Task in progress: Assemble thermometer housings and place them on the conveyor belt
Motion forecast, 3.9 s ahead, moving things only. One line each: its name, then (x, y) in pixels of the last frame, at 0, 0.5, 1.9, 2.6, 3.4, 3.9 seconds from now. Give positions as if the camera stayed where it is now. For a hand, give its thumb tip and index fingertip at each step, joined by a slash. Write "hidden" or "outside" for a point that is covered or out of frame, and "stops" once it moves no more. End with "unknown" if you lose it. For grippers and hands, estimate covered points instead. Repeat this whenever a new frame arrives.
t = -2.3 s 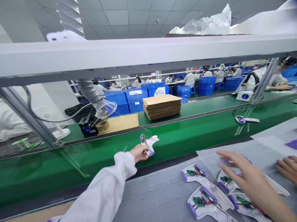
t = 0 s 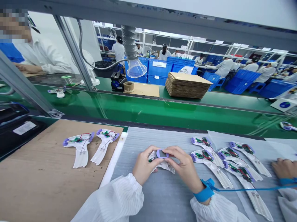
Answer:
white and purple thermometer housing: (161, 160) (160, 159) (164, 160) (164, 153) (162, 153) (160, 154)
right hand: (167, 158)/(162, 151) (167, 157)/(161, 150) (170, 153)/(167, 155) (161, 155)/(169, 147) (162, 162)/(170, 153) (160, 163)/(166, 144)

